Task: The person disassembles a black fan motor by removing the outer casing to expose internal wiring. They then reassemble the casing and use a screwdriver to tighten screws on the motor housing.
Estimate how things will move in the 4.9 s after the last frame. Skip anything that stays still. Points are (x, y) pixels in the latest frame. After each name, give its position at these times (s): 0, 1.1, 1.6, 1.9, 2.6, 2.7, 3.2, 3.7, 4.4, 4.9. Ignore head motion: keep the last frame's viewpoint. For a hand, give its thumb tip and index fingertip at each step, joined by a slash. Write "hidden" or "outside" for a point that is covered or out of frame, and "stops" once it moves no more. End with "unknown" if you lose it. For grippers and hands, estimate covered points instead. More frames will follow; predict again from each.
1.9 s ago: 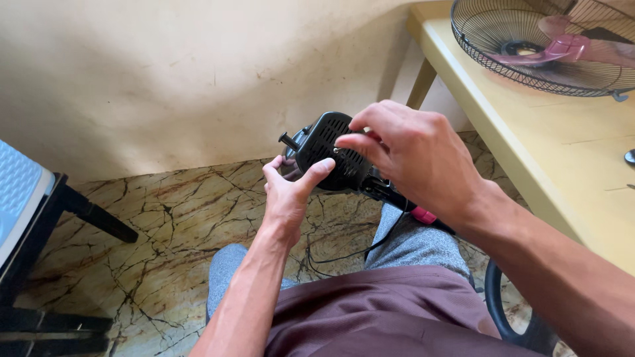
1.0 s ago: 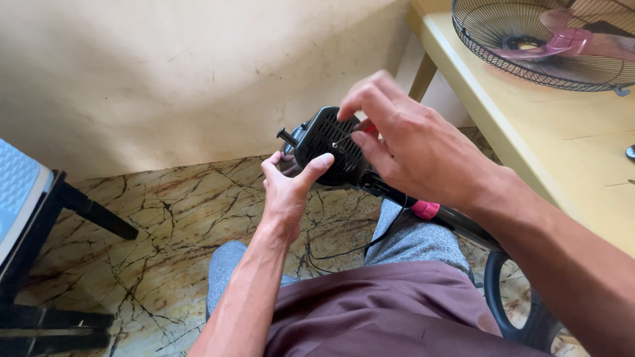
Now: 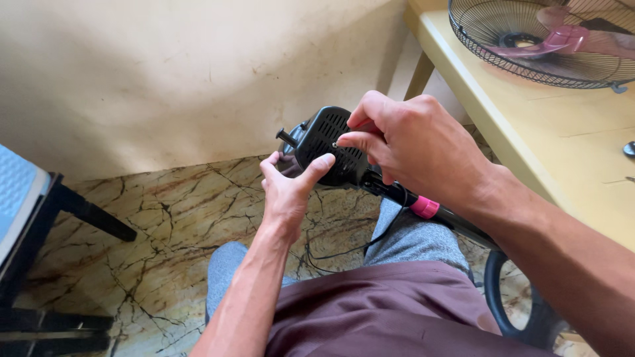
black stand fan with motor housing: (323, 147) (324, 146) (326, 146) (325, 147) (325, 154) (326, 154) (318, 150) (292, 134) (271, 120) (293, 136)
small red screwdriver: (365, 129) (368, 126) (372, 124) (381, 129) (422, 104) (403, 149) hidden hidden hidden hidden
left hand: (329, 161)/(275, 153) (330, 161)/(275, 153) (332, 162)/(275, 153) (331, 162)/(275, 152) (327, 169)/(274, 156) (327, 168)/(275, 156) (319, 163)/(267, 147) (301, 149)/(231, 123) (299, 154)/(208, 101) (315, 171)/(239, 109)
right hand: (344, 138)/(358, 131) (349, 136)/(376, 135) (348, 138)/(368, 134) (348, 141)/(378, 136) (412, 104)/(419, 124) (401, 140)/(408, 158) (382, 154)/(384, 170) (347, 137)/(351, 153) (305, 141)/(305, 139) (304, 160)/(305, 152)

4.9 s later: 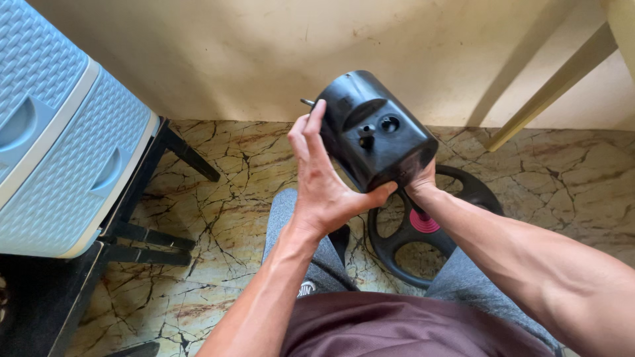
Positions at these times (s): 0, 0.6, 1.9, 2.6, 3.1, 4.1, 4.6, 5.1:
black stand fan with motor housing: (375, 129) (425, 152) (537, 200) (499, 187) (504, 187) (503, 188) (505, 190) (507, 191)
small red screwdriver: hidden hidden (559, 281) (532, 241) (534, 249) (539, 272) (546, 281) (627, 287)
left hand: (392, 189)/(317, 103) (428, 203)/(381, 111) (498, 229)/(461, 131) (470, 224)/(446, 129) (469, 213)/(431, 122) (464, 212)/(431, 118) (466, 215)/(434, 121) (468, 216)/(433, 121)
right hand: (382, 151)/(385, 141) (416, 171)/(422, 154) (546, 256)/(533, 247) (526, 197)/(504, 195) (529, 233)/(506, 233) (508, 246)/(488, 247) (517, 250)/(494, 250) (582, 249)/(556, 243)

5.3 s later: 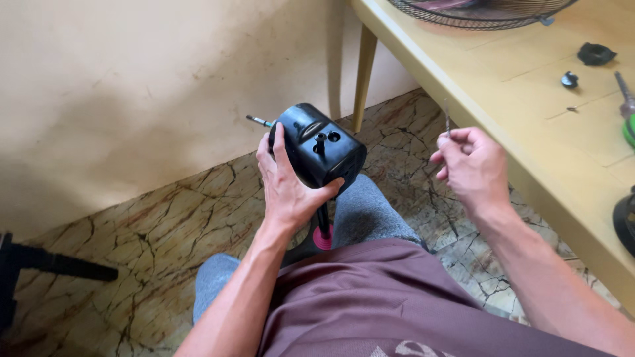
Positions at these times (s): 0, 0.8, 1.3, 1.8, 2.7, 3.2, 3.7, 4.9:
black stand fan with motor housing: (319, 146) (336, 143) (336, 143) (336, 143) (333, 154) (316, 153) (299, 134) (295, 132)
small red screwdriver: (449, 129) (559, 115) (571, 129) stops
large green screwdriver: (628, 109) (628, 109) (628, 109) outside (533, 163) (422, 232) (369, 226) (357, 219)
left hand: (339, 184)/(276, 123) (382, 164)/(360, 101) (443, 178)/(440, 128) (418, 178)/(412, 129) (353, 174)/(286, 107) (327, 176)/(277, 113) (303, 151)/(259, 95) (301, 146)/(257, 90)
right hand: (441, 141)/(441, 141) (546, 131)/(542, 118) (570, 129)/(586, 114) (593, 142)/(618, 130) (497, 152)/(481, 139) (411, 211)/(401, 208) (369, 207)/(357, 204) (365, 198)/(355, 201)

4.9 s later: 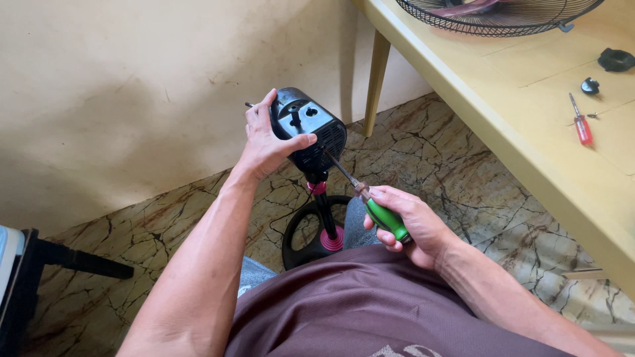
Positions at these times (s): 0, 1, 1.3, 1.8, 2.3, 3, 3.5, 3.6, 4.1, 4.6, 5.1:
large green screwdriver: (372, 200) (378, 194) (382, 193) (380, 196) (379, 192) (381, 188) (389, 176) (389, 174) (387, 172) stops
right hand: (376, 191)/(365, 196) (378, 193)/(375, 193) (387, 175)/(370, 199) (381, 177)/(368, 203) (381, 185)/(376, 190) (404, 176)/(400, 182) (392, 184)/(412, 174) (402, 173)/(419, 168) (389, 180)/(415, 157) (398, 179)/(417, 167) (402, 173)/(405, 175)

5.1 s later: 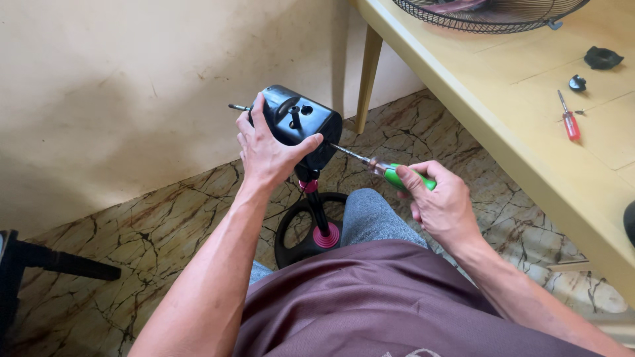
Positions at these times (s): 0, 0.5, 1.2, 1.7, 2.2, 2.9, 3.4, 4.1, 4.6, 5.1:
right hand: (400, 177)/(402, 178) (403, 167)/(398, 178) (387, 190)/(401, 180) (385, 183)/(394, 183) (398, 165)/(395, 187) (389, 178)/(394, 181) (396, 164)/(389, 185) (385, 181)/(387, 176) (383, 189)/(394, 179) (392, 172)/(393, 182)

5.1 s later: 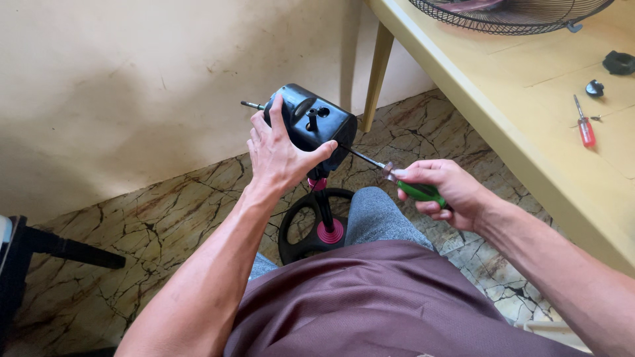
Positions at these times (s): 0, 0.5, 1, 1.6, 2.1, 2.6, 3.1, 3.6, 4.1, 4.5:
black stand fan with motor housing: (314, 124) (314, 123) (314, 124) (314, 127) (315, 125) (315, 125) (316, 126) (318, 125) (324, 129) (338, 137)
large green screwdriver: (401, 178) (401, 172) (406, 179) (404, 173) (405, 179) (403, 179) (406, 181) (416, 183) (518, 114) (511, 111)
left hand: (332, 149)/(275, 93) (332, 148)/(276, 94) (332, 150)/(277, 95) (332, 152)/(274, 96) (332, 150)/(277, 96) (333, 152)/(276, 96) (333, 152)/(276, 97) (336, 153)/(279, 95) (343, 156)/(287, 97) (358, 162)/(303, 101)
right hand: (402, 171)/(402, 181) (398, 180)/(405, 175) (407, 162)/(400, 178) (400, 177)/(401, 177) (404, 164)/(394, 183) (396, 176)/(398, 185) (401, 170)/(397, 182) (412, 174)/(406, 187) (507, 124)/(518, 120) (502, 123)/(517, 113)

